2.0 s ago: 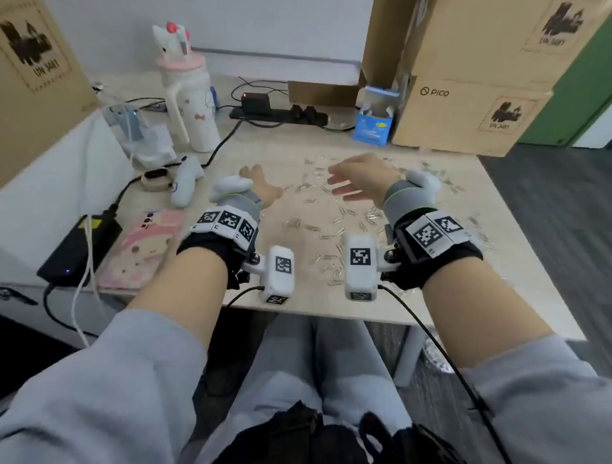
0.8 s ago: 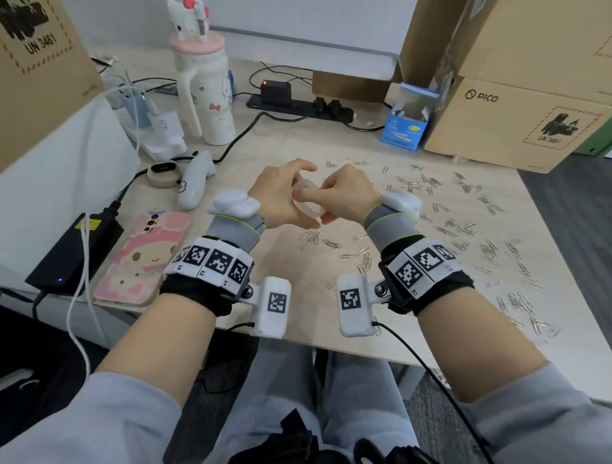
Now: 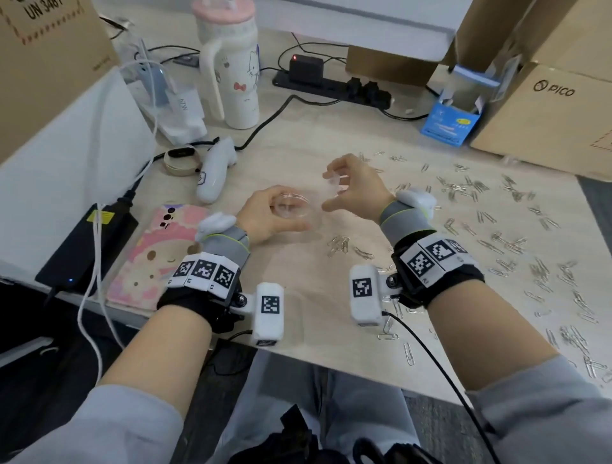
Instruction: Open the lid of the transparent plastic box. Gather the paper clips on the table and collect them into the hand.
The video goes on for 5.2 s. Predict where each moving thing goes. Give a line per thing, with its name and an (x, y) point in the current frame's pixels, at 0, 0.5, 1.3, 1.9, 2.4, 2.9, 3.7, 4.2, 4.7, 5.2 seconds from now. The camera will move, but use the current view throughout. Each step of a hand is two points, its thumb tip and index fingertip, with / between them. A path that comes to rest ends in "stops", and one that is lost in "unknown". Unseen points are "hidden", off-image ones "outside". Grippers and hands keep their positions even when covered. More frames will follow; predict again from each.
round transparent lid: (336, 184) (321, 187) hidden hidden hidden hidden hidden hidden hidden hidden
bunch of metal paper clips: (352, 249) (352, 249) (352, 249) (352, 249) (352, 249) (391, 233) (389, 242) (403, 244) (391, 267) (389, 256)
left hand: (318, 229)/(304, 199) (315, 231)/(305, 202) (335, 206)/(322, 179) (381, 221)/(363, 208) (395, 182)/(387, 154) (398, 204)/(389, 173) (390, 265)/(371, 225) (417, 262)/(406, 218) (395, 343)/(411, 268) (405, 281)/(403, 271)
right hand: (321, 207)/(327, 173) (312, 205)/(317, 168) (384, 216)/(384, 195) (436, 232)/(438, 206) (417, 217)/(429, 191) (416, 215)/(430, 191) (434, 259)/(436, 237) (436, 274)/(431, 252) stops

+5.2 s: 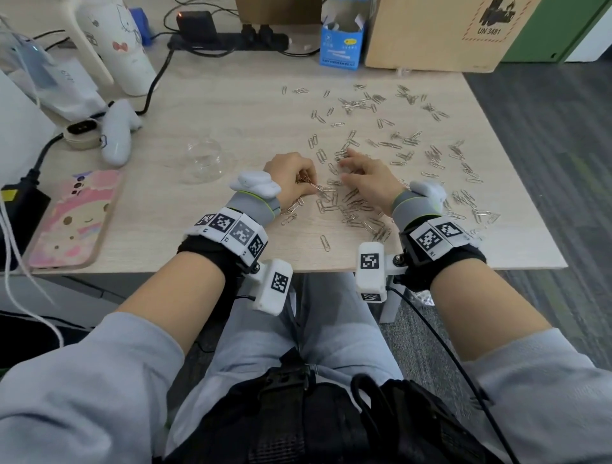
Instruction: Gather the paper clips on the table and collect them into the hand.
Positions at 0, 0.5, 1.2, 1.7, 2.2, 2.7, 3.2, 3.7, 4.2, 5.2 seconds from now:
bunch of metal paper clips: (311, 182) (332, 152) (374, 162) (395, 167) (385, 169) (385, 175) (378, 177) (375, 179) stops
left hand: (317, 190)/(315, 182) (347, 146)/(345, 139) (347, 115)/(353, 104) (356, 154)/(356, 143) (364, 221)/(366, 180) (337, 192)/(338, 188) (351, 157)/(354, 150) (343, 132)/(352, 121) (334, 185)/(334, 166) (316, 191)/(314, 184)
right hand: (341, 177)/(336, 163) (348, 134)/(334, 147) (383, 128)/(373, 127) (392, 130)/(389, 125) (385, 146)/(378, 139) (386, 155)/(380, 151) (375, 160)/(362, 154) (373, 154)/(361, 151) (373, 155)/(361, 150) (363, 166)/(350, 162)

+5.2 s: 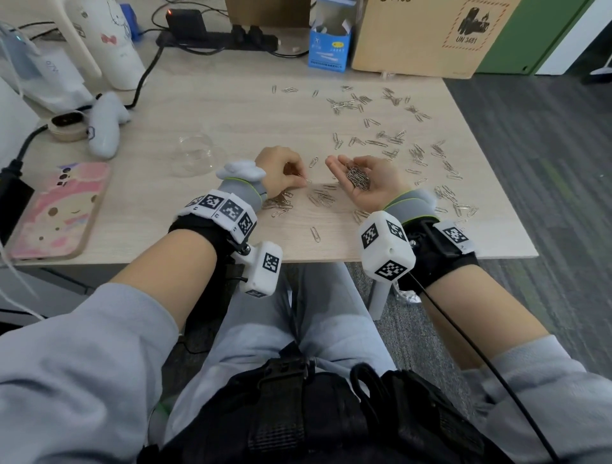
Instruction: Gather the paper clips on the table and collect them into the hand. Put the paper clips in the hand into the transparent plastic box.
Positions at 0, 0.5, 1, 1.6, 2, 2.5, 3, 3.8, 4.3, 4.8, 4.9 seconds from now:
round transparent plastic box: (194, 155) (194, 155) (194, 155) (194, 155) (194, 155) (194, 155) (194, 155) (219, 149) (219, 155) (213, 159) (213, 158)
bunch of metal paper clips: (358, 177) (334, 176) (338, 172) (338, 174) (342, 172) (315, 161) (275, 146) (246, 146) (222, 159) (217, 163) (216, 161)
left hand: (306, 185)/(304, 178) (337, 158)/(337, 151) (316, 164)/(313, 143) (297, 193)/(295, 184) (298, 177)/(295, 172) (324, 145)/(326, 139) (242, 142)/(216, 107) (228, 163)/(222, 140) (236, 170)/(224, 146) (230, 169)/(214, 151) (234, 169)/(214, 146)
right hand: (352, 160)/(339, 157) (331, 156)/(321, 155) (330, 158)/(318, 153) (332, 159)/(320, 154) (337, 157)/(324, 154) (305, 141)/(292, 125) (263, 131)/(247, 129) (233, 121)/(219, 139) (228, 103)/(226, 142) (234, 113)/(216, 129) (246, 122)/(231, 130)

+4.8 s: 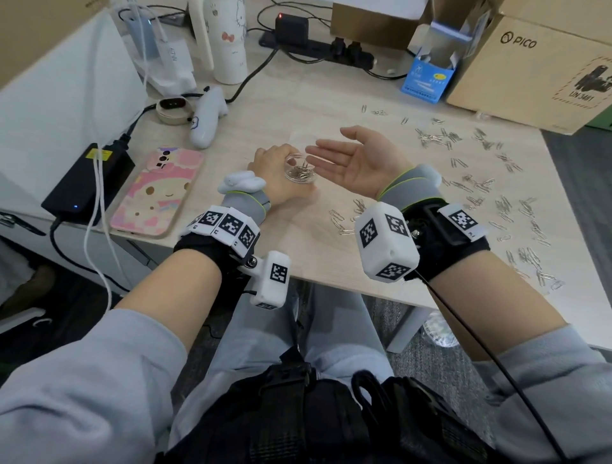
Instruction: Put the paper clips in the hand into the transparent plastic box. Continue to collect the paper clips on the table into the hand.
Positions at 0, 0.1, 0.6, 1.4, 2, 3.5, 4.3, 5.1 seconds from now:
bunch of metal paper clips: hidden hidden (515, 238) (455, 245) (446, 248) (460, 243) (452, 235) (452, 213)
left hand: (319, 186)/(303, 163) (322, 187)/(304, 158) (363, 198)/(367, 187) (436, 267)/(411, 210) (403, 266)/(396, 227) (440, 267)/(418, 222) (434, 261)/(442, 203) (449, 222)/(444, 210)
right hand: (338, 134)/(316, 146) (346, 144)/(331, 149) (424, 187)/(413, 181) (472, 251)/(472, 252) (476, 282)/(495, 267) (514, 247)/(549, 247) (484, 227)/(482, 214) (490, 215)/(473, 213)

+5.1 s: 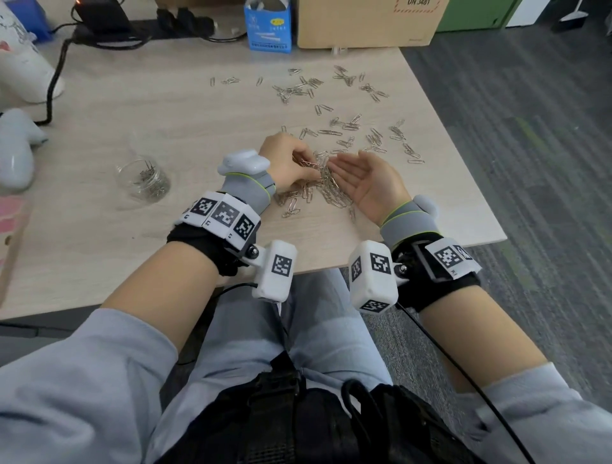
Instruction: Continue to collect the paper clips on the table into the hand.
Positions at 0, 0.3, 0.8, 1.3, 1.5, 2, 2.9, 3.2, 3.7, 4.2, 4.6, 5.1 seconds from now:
bunch of metal paper clips: (311, 166) (337, 145) (367, 168) (370, 172) (373, 173) (360, 168) (345, 113) (341, 111) (358, 104) (359, 110) (359, 133) (365, 155)
left hand: (321, 174)/(315, 163) (348, 159)/(347, 146) (343, 145)/(340, 128) (333, 184)/(331, 171) (329, 180)/(327, 170) (354, 150)/(354, 141) (268, 88)/(251, 74) (259, 89)/(236, 78) (318, 87)/(311, 68) (317, 113)/(323, 97) (317, 163)/(325, 137) (313, 204)/(317, 162)
right hand: (357, 154)/(338, 157) (358, 145)/(343, 149) (367, 146)/(351, 144) (371, 149)/(358, 149) (375, 151)/(360, 149) (364, 149)/(347, 148) (341, 97)/(326, 92) (339, 97)/(323, 92) (356, 89)/(340, 83) (358, 96)/(342, 90) (360, 115)/(344, 110) (363, 137)/(348, 129)

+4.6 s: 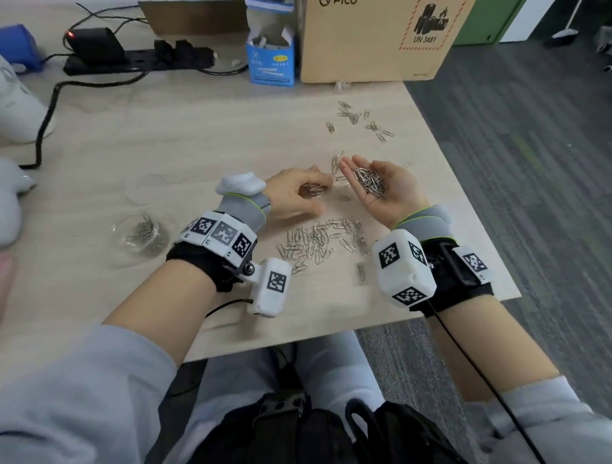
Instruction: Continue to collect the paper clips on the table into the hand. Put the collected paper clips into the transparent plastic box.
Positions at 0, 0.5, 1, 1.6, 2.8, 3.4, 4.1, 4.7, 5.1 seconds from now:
round transparent plastic box: (140, 234) (140, 234) (140, 234) (140, 234) (175, 220) (205, 216) (193, 219) (189, 226) (189, 226)
bunch of metal paper clips: (145, 235) (145, 235) (145, 235) (145, 235) (178, 224) (206, 219) (194, 221) (191, 228) (191, 228)
bunch of metal paper clips: (368, 182) (375, 207) (370, 218) (334, 217) (220, 212) (213, 214) (196, 216) (190, 223) (190, 223)
left hand: (324, 210)/(331, 180) (320, 257)/(324, 209) (311, 219)/(308, 213) (335, 206)/(342, 195) (210, 243)/(186, 206) (239, 239)/(216, 207) (230, 242)/(204, 208) (307, 207)/(287, 176) (337, 205)/(315, 175)
right hand: (369, 163)/(352, 159) (373, 189)/(359, 183) (368, 202)/(353, 198) (323, 196)/(314, 190) (208, 196)/(179, 204) (211, 180)/(213, 209) (238, 181)/(217, 193) (379, 180)/(404, 169) (347, 200)/(349, 195)

